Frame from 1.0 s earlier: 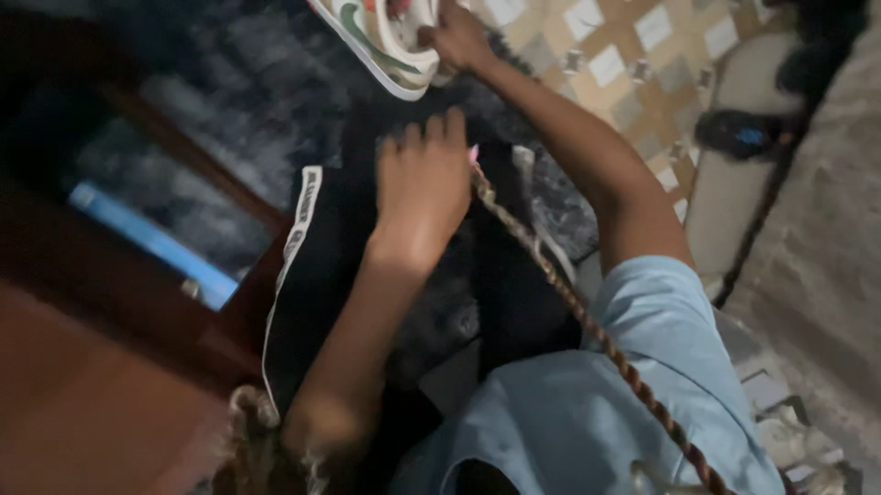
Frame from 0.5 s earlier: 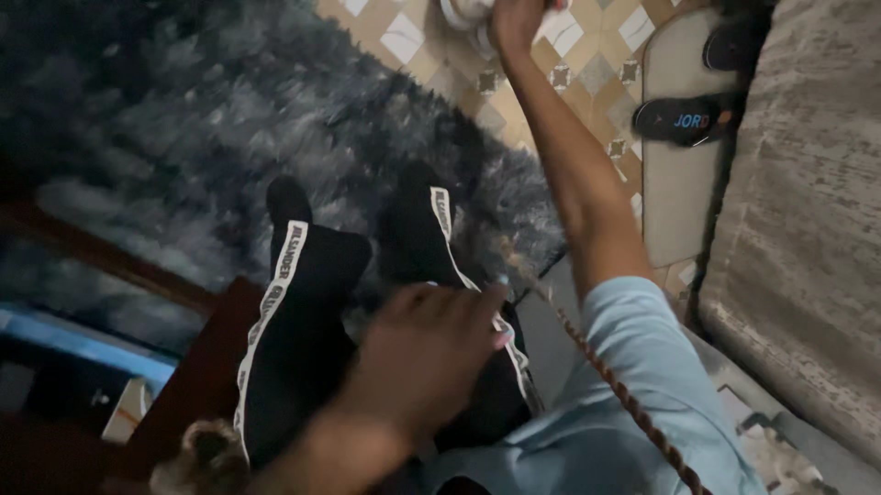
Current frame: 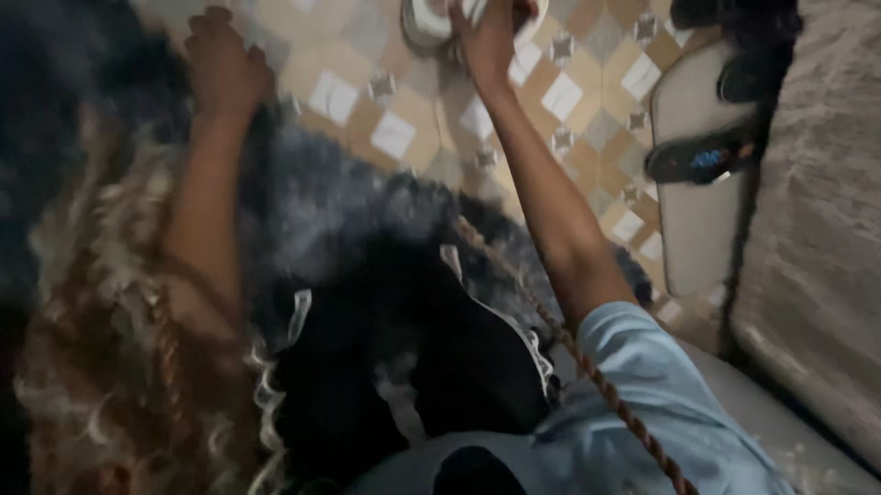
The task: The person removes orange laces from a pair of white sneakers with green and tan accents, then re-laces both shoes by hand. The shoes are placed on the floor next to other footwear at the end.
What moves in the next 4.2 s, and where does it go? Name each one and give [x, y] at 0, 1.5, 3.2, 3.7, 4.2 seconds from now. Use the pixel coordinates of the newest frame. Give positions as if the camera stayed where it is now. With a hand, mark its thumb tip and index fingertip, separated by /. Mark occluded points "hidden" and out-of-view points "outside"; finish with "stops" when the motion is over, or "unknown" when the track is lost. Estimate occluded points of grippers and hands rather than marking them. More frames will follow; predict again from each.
white sneaker with orange laces: hidden [454, 54] [508, 23] outside outside
white sneaker with orange laces: hidden [381, 10] [439, 1] stops
left hand: [261, 57]/[243, 25] [381, 77]/[384, 67] unknown

